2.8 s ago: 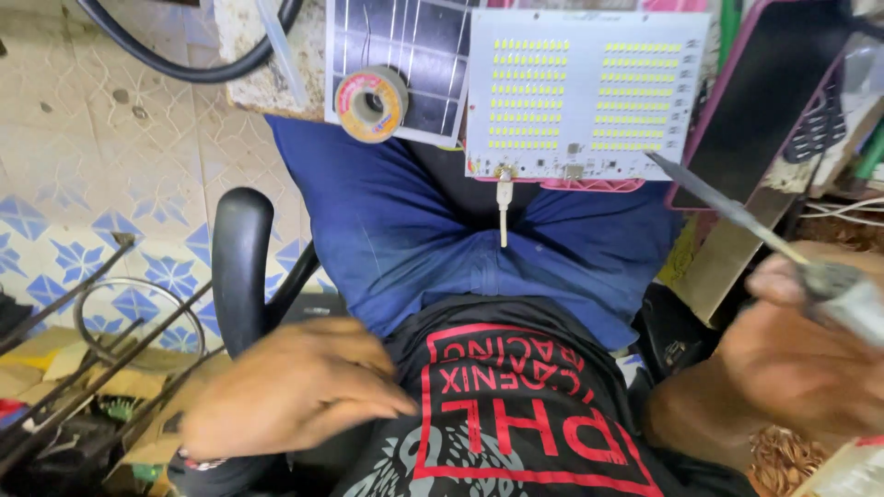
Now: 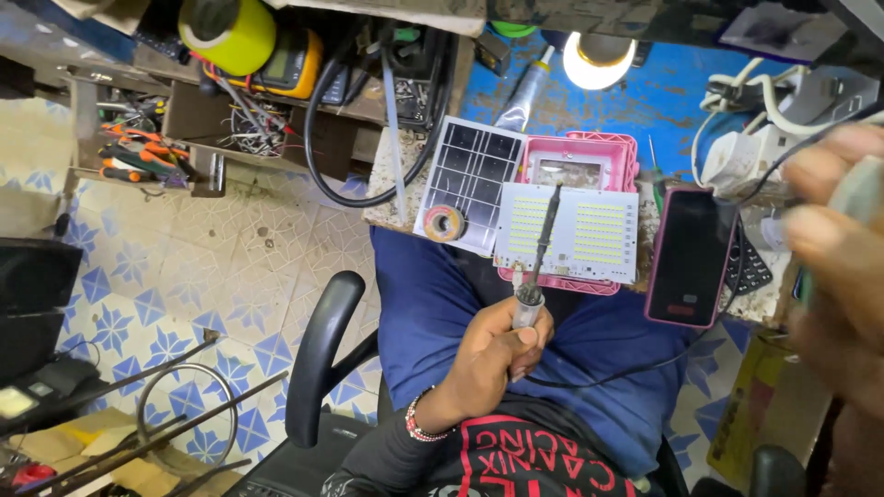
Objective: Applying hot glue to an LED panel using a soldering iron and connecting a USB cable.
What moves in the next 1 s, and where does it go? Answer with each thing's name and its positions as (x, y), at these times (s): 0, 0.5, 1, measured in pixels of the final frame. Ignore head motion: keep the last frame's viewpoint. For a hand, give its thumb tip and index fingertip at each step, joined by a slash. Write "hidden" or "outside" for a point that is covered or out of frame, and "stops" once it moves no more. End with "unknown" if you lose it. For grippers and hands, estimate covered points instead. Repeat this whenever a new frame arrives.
soldering iron with grey handle: (530, 293) (506, 285) (534, 283)
left hand: (535, 330)/(533, 348) (513, 320)/(521, 336) (538, 294)/(535, 326)

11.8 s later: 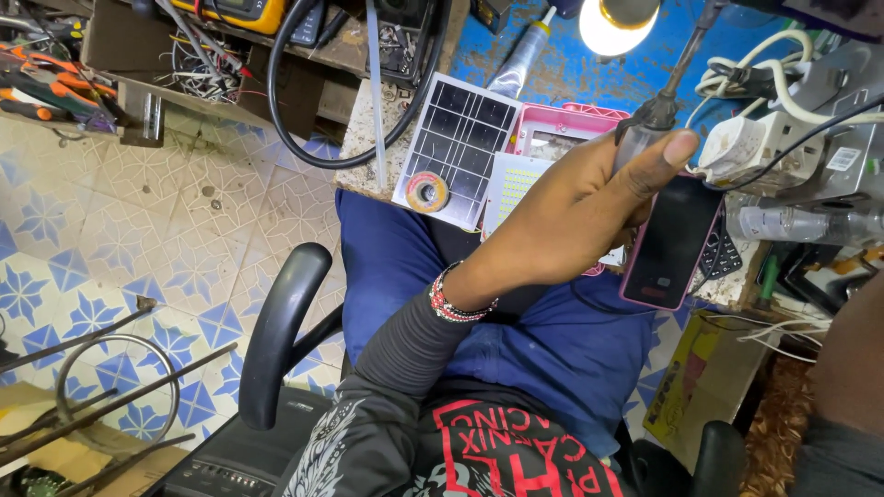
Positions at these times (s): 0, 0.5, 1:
left hand: (689, 142)/(614, 216) (674, 149)/(628, 205) (674, 135)/(637, 188)

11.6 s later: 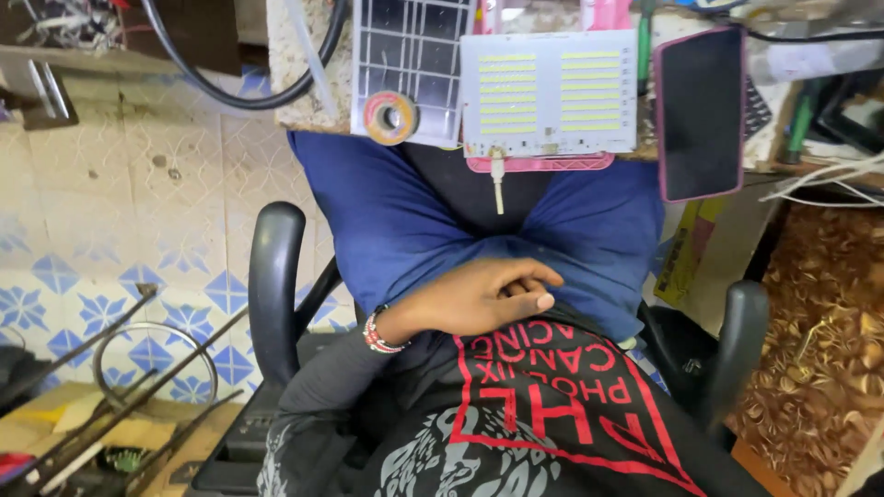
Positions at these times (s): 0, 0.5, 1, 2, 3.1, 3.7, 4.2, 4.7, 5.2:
left hand: (547, 298)/(559, 280) (480, 209)/(483, 168) (479, 146)/(502, 155) (461, 150)/(446, 146) (446, 188)/(445, 185) (477, 145)/(460, 155) (470, 124)/(463, 162) (469, 161)/(484, 156) (468, 167)/(482, 159)
right hand: (840, 309)/(821, 315) (565, 208)/(558, 224) (542, 170)/(548, 154) (507, 179)/(502, 202) (505, 173)/(502, 196) (497, 181)/(495, 190) (497, 180)/(502, 209) (522, 219)/(519, 188) (484, 164)/(489, 157)

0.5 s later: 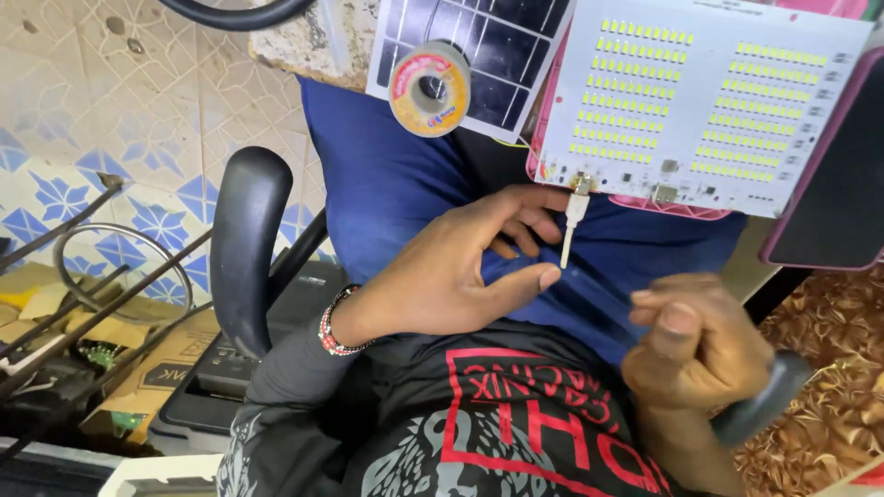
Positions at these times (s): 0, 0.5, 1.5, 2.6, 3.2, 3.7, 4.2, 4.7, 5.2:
left hand: (556, 276)/(569, 205) (584, 190)/(605, 194) (544, 173)/(525, 166) (507, 224)/(507, 220) (570, 169)/(541, 179) (572, 139)/(545, 196) (551, 190)/(573, 183) (547, 199)/(569, 187) (554, 196)/(565, 191)
right hand: (687, 308)/(652, 300) (666, 239)/(678, 209) (597, 223)/(574, 240) (599, 218)/(577, 235) (582, 221)/(568, 222) (581, 219)/(573, 253) (595, 268)/(601, 221) (570, 195)/(580, 185) (600, 198)/(606, 175)

